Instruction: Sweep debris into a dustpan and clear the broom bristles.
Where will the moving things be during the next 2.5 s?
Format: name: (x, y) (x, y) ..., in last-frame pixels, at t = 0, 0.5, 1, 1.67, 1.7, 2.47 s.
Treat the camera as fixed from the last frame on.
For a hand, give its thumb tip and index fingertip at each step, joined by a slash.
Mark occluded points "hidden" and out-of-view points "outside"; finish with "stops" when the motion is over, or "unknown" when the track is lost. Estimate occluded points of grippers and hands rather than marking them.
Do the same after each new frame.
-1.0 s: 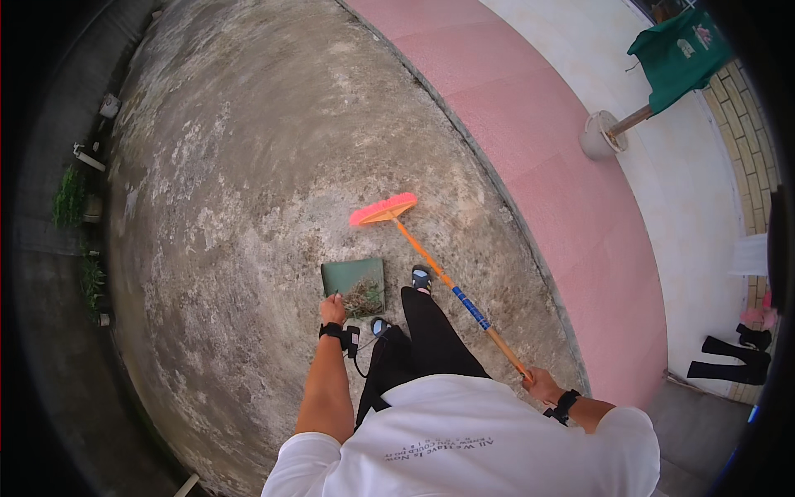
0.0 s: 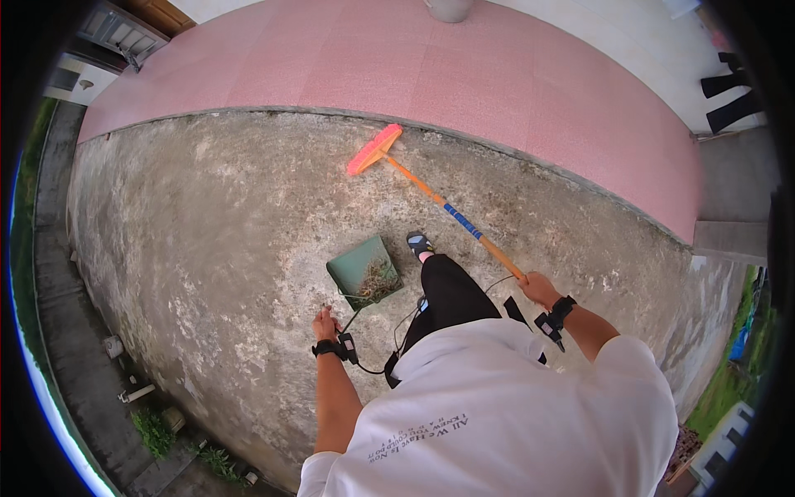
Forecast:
orange broom with pink bristles: (435, 196) (521, 259) (397, 194) (536, 246) (544, 251) (526, 236)
green long-handled dustpan: (364, 273) (379, 294) (396, 315) (416, 310) (419, 306) (487, 285)
left hand: (325, 304)/(331, 303) (335, 304)/(338, 304) (334, 340)/(339, 342) (360, 332)/(363, 332) (363, 327)/(366, 328) (426, 288)/(425, 289)
right hand: (517, 278)/(527, 285) (559, 367)/(565, 373) (461, 249)/(468, 255) (573, 334)/(574, 343) (577, 341)/(578, 350) (565, 303)/(568, 305)

